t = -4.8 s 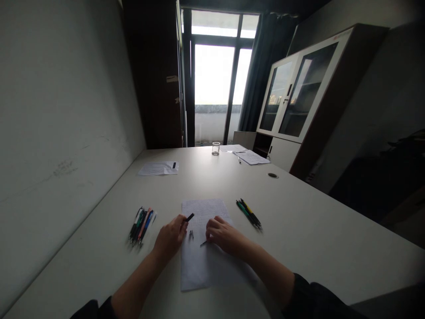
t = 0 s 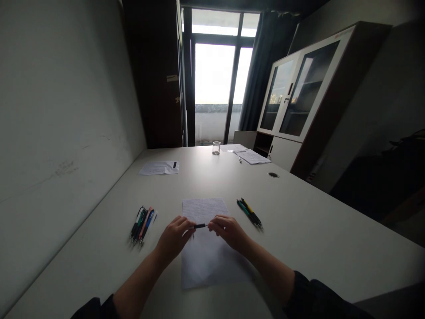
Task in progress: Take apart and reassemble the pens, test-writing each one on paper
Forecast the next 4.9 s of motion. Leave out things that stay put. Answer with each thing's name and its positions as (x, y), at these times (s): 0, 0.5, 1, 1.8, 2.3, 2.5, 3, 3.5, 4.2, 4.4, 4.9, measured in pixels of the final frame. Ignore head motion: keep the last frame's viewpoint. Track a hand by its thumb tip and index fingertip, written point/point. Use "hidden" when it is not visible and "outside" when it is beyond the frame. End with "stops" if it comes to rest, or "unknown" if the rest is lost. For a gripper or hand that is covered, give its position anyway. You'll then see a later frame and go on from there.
black-grip pen barrel: (199, 226) (193, 219) (191, 218) (192, 218) (192, 219) (193, 218) (192, 218) (193, 218) stops
thin pen ink refill: (207, 225) (202, 216) hidden hidden (200, 215) (200, 215) (201, 215) (202, 215) hidden hidden hidden
small pen spring: (194, 236) (194, 236) (194, 235) (193, 233) (202, 219) (206, 213) (206, 213) (205, 214) (202, 219) hidden hidden
left hand: (193, 230)/(196, 228) (189, 224)/(192, 222) (188, 223)/(191, 221) (188, 223)/(192, 221) (188, 223)/(191, 221) (188, 223)/(192, 221) (188, 223)/(191, 221) stops
right hand: (211, 224)/(210, 231) (207, 229)/(206, 229) (192, 237)/(190, 228) (195, 236)/(193, 230) (202, 223)/(202, 223) (209, 214)/(209, 213) (210, 213)/(212, 211) (209, 215)/(211, 213) (206, 220)/(207, 218) (204, 222)/(205, 220) (204, 221)/(204, 221)

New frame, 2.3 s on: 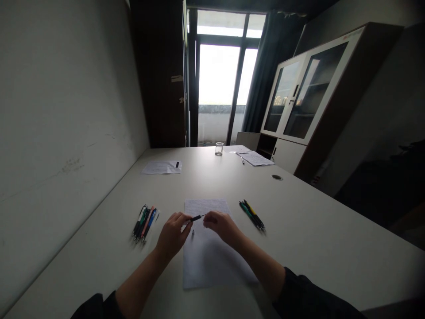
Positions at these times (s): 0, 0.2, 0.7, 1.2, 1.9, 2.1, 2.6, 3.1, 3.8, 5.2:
pen tip cone: (193, 234) (193, 234) (193, 234) (193, 234) (193, 234) (193, 234) (193, 234) (193, 234) (193, 234) (207, 214)
right hand: (205, 224)/(204, 223) (212, 215)/(212, 213) (213, 214)/(215, 212) (212, 215)/(213, 213) (208, 221)/(210, 218) (207, 222)/(208, 221) (207, 222)/(206, 221) (206, 222)/(204, 219) (199, 237)/(192, 236) (209, 216)/(207, 212)

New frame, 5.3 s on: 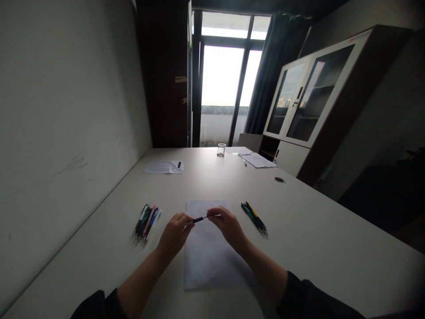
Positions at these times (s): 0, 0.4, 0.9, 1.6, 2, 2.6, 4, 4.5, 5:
right hand: (210, 217)/(208, 213) (209, 219)/(207, 215) (209, 220)/(207, 219) (208, 220)/(207, 217) (210, 219)/(209, 217) (207, 223)/(207, 221) (207, 222)/(207, 223) stops

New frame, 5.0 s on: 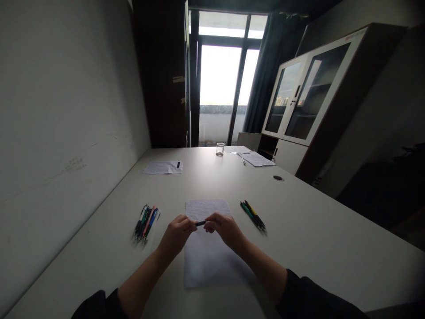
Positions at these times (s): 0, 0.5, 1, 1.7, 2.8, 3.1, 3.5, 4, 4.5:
right hand: (206, 222)/(206, 224) (207, 219)/(210, 229) (206, 220)/(209, 222) (208, 220)/(210, 232) (208, 221)/(211, 232) (207, 225)/(206, 217) (208, 221)/(209, 227) (209, 222)/(208, 223) (207, 224)/(206, 224)

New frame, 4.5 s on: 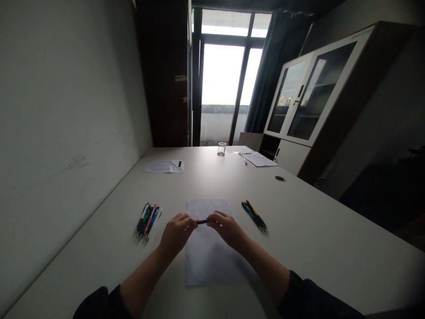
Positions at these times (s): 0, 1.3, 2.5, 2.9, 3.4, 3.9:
right hand: (208, 223)/(207, 223) (209, 223)/(211, 234) (210, 221)/(212, 230) (213, 218)/(213, 224) (213, 219)/(214, 229) (210, 221)/(207, 221)

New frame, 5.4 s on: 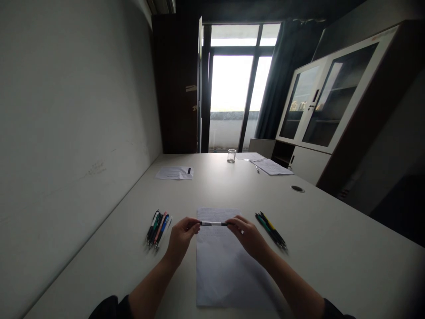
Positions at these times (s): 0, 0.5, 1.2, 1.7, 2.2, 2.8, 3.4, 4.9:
black-grip pen barrel: (212, 223) (214, 225) (215, 227) (223, 222) (246, 214) (245, 216) stops
left hand: (200, 225)/(201, 223) (202, 226)/(202, 226) (204, 228)/(203, 228) (205, 229)/(205, 230) (199, 238)/(200, 224) (202, 243)/(202, 227) stops
right hand: (229, 225)/(225, 224) (228, 228)/(224, 225) (228, 229)/(224, 224) (230, 228)/(224, 220) (243, 215)/(252, 197) (244, 214)/(252, 198) stops

